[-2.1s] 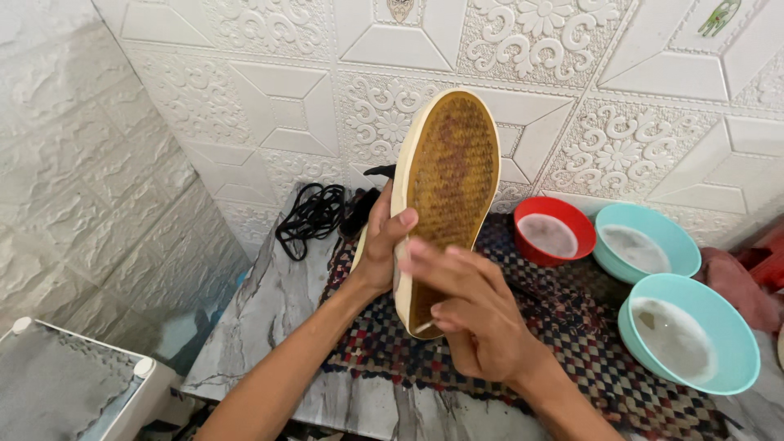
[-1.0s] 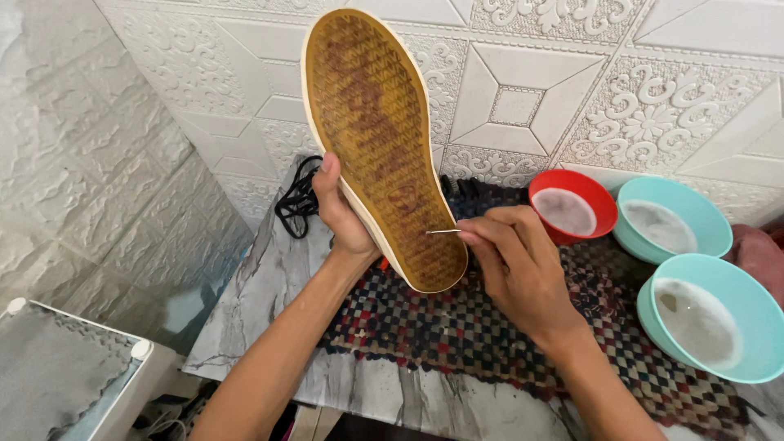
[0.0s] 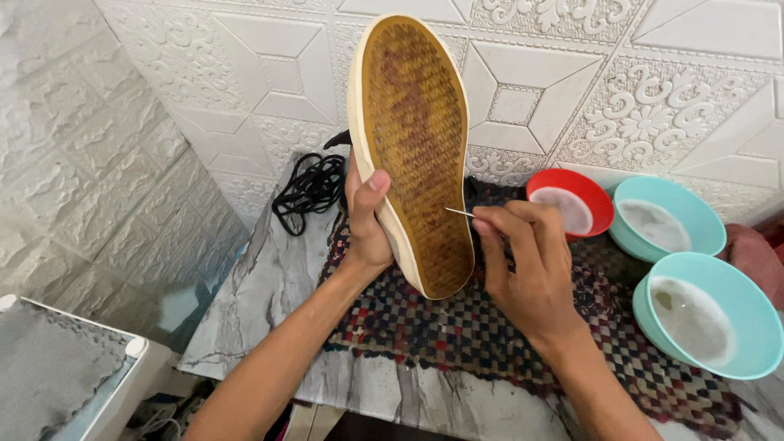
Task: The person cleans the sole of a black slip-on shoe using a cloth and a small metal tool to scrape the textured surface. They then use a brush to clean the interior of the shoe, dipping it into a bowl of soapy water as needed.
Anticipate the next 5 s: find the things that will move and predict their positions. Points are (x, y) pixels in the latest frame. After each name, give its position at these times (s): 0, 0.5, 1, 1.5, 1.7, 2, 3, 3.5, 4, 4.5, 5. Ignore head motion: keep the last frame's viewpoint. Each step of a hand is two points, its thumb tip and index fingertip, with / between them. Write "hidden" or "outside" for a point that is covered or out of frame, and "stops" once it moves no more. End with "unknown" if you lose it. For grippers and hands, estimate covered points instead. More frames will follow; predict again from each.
black shoe with gum sole: hidden hidden hidden hidden hidden hidden (420, 157) (402, 150) (399, 153) (402, 159) (416, 163)
small metal pick: (463, 213) (456, 212) (457, 212) (482, 227) (472, 219) (471, 215) (482, 217) (497, 216) (500, 214) (491, 217) (480, 221)
right hand: (482, 221)/(481, 212) (480, 226)/(468, 213) (482, 224)/(468, 211) (502, 226)/(493, 226) (494, 226)/(486, 223) (491, 220)/(480, 217) (495, 221)/(494, 213) (492, 226)/(500, 219) (514, 215)/(489, 217) (494, 223)/(510, 213) (484, 233)/(477, 212)

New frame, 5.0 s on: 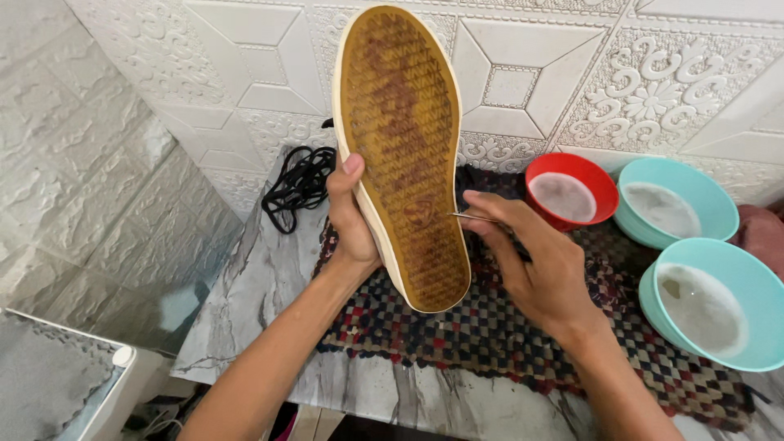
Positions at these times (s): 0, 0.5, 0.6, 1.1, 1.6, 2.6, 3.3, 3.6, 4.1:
black shoe with gum sole: (403, 157) (420, 162) (421, 162) (430, 170) (442, 177) (438, 180) (460, 200) (461, 198) (435, 181)
small metal pick: (472, 217) (478, 214) (471, 217) (498, 196) (506, 194) (498, 202) (491, 217) (485, 217) hidden
left hand: (365, 160)/(364, 117) (369, 171)/(402, 140) (369, 171)/(401, 141) (387, 181)/(402, 129) (403, 192)/(414, 145) (395, 181)/(431, 144) (426, 196)/(446, 146) (423, 198)/(442, 155) (403, 178)/(418, 132)
right hand: (476, 229)/(468, 207) (493, 219)/(495, 208) (489, 222)/(485, 208) (524, 209)/(517, 200) (529, 206)/(523, 199) (518, 215)/(519, 201) (525, 223)/(514, 222) (501, 227)/(506, 217) (559, 191)/(547, 183)

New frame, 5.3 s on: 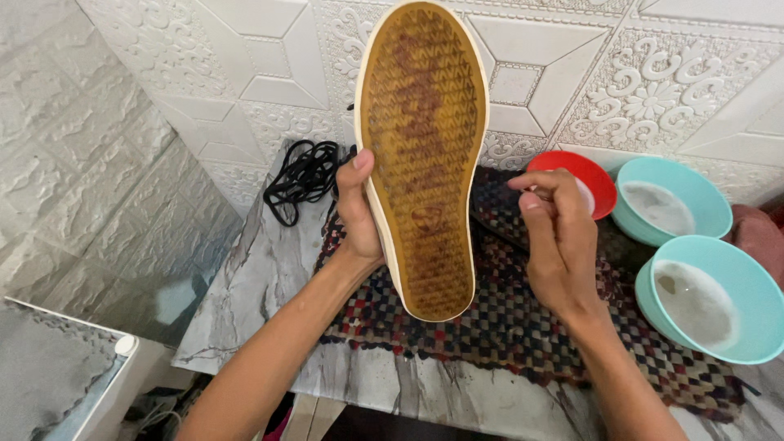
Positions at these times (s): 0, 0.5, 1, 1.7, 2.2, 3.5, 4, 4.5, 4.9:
black shoe with gum sole: (424, 159) (386, 142) (422, 159) (459, 183) (468, 193) (465, 190) (479, 200) (407, 149) (380, 136)
small metal pick: hidden (480, 207) (467, 222) (463, 217) (466, 224) (471, 216) (486, 242) (511, 187) (482, 211)
left hand: (368, 160)/(407, 128) (327, 138)/(367, 104) (378, 156)/(402, 124) (426, 181)/(434, 157) (438, 189)/(446, 144) (441, 177)/(426, 135) (461, 202)/(426, 150) (355, 141)/(392, 109) (326, 133)/(361, 98)
right hand: (532, 202)/(518, 190) (488, 215)/(485, 206) (478, 239)/(483, 232) (494, 236)/(478, 230) (504, 237)/(484, 233) (492, 223)/(483, 215) (503, 239)/(498, 234) (527, 202)/(516, 184) (502, 209)/(495, 200)

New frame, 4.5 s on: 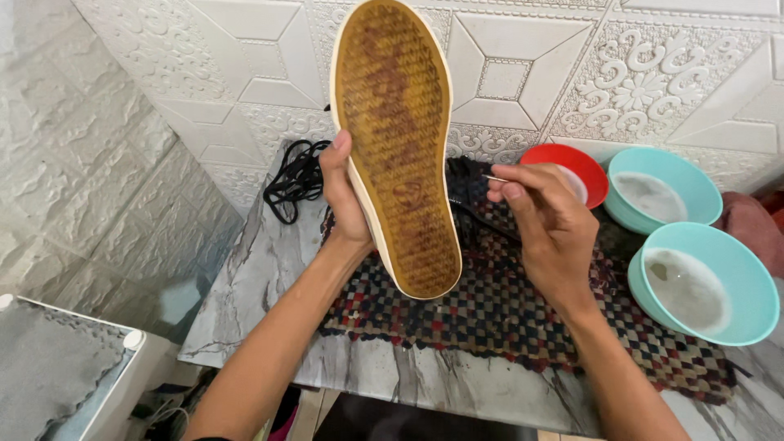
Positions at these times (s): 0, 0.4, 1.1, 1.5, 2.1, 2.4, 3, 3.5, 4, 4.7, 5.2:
black shoe with gum sole: (398, 146) (371, 134) (370, 138) (377, 140) (406, 150) (416, 149) (401, 150) stops
small metal pick: (497, 179) (471, 203) (441, 216) (455, 200) (450, 209) (453, 214) (458, 214) (448, 222) (457, 161) (435, 160) (495, 149)
left hand: (347, 139)/(383, 108) (319, 132)/(352, 98) (320, 137)/(348, 103) (328, 142)/(353, 108) (374, 153)/(356, 102) (385, 163)/(383, 125) (350, 151)/(390, 123) (351, 155)/(393, 128) (356, 150)/(390, 106) (373, 158)/(381, 120) (358, 157)/(391, 118)
right hand: (513, 193)/(502, 176) (490, 200)/(482, 191) (462, 221)/(453, 209) (478, 208)/(468, 190) (480, 218)/(469, 203) (492, 223)/(466, 213) (484, 220)/(478, 213) (471, 226)/(466, 221) (484, 167)/(476, 159) (487, 164)/(447, 161) (514, 154)/(508, 144)

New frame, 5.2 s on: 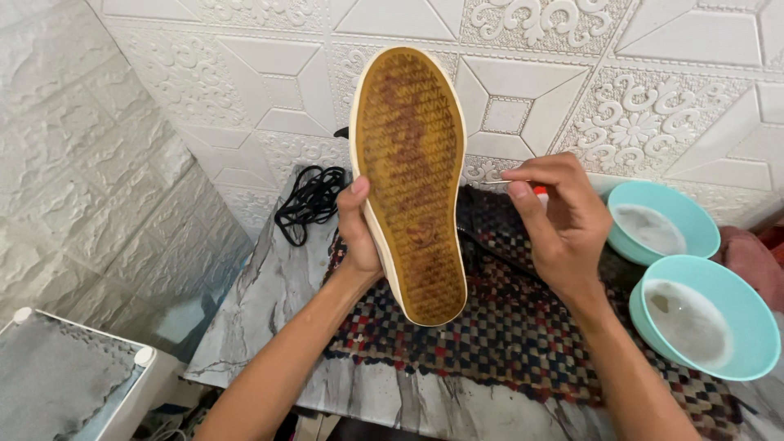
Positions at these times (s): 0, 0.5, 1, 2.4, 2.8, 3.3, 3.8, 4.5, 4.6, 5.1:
black shoe with gum sole: (412, 185) (411, 184) (415, 186) (419, 188) (423, 189) (436, 198) (433, 193) (441, 202) stops
small metal pick: (499, 183) (491, 184) hidden (489, 133) (485, 130) (510, 135) (492, 115) (505, 104) (502, 104) (499, 114)
left hand: (370, 186)/(401, 150) (371, 186)/(397, 149) (372, 184)/(404, 145) (374, 199)/(420, 161) (380, 201)/(411, 155) (393, 207)/(421, 154) (395, 199)/(413, 145) (405, 196)/(432, 149) (406, 196)/(435, 147) (410, 199)/(433, 156)
right hand: (516, 188)/(510, 179) (505, 197)/(500, 186) (534, 185)/(533, 172) (512, 131)/(504, 131) (511, 125)/(502, 130) (522, 130)/(515, 135) (518, 112)/(507, 116) (524, 106)/(519, 107) (525, 106)/(516, 109) (548, 108)/(517, 113)

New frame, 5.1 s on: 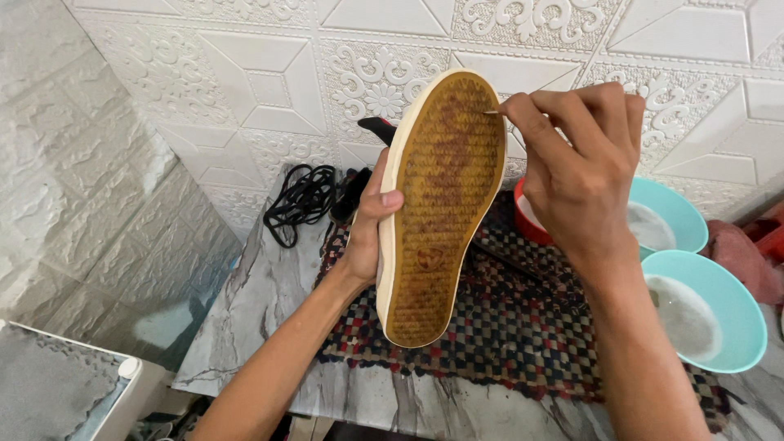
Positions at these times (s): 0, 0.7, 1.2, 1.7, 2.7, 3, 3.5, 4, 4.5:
black shoe with gum sole: (434, 206) (388, 176) (378, 168) (384, 171) (398, 179) (405, 183) (420, 186) (423, 194) (431, 197)
small metal pick: (494, 113) (477, 142) (440, 199) (441, 247) (451, 245) (456, 235) (448, 241) (456, 246) (442, 252)
left hand: (403, 200)/(425, 155) (338, 164)/(384, 148) (327, 158)/(379, 148) (347, 160)/(361, 130) (351, 167)/(386, 141) (363, 174)/(385, 142) (395, 186)/(384, 135) (404, 186)/(397, 148) (408, 190)/(406, 168)
right hand: (543, 107)/(511, 112) (481, 154)/(475, 148) (455, 208)/(448, 203) (449, 257)/(449, 250) (466, 252)/(463, 241) (467, 249)/(468, 236) (471, 250)/(462, 234) (473, 255)/(463, 245) (487, 260)/(457, 257)

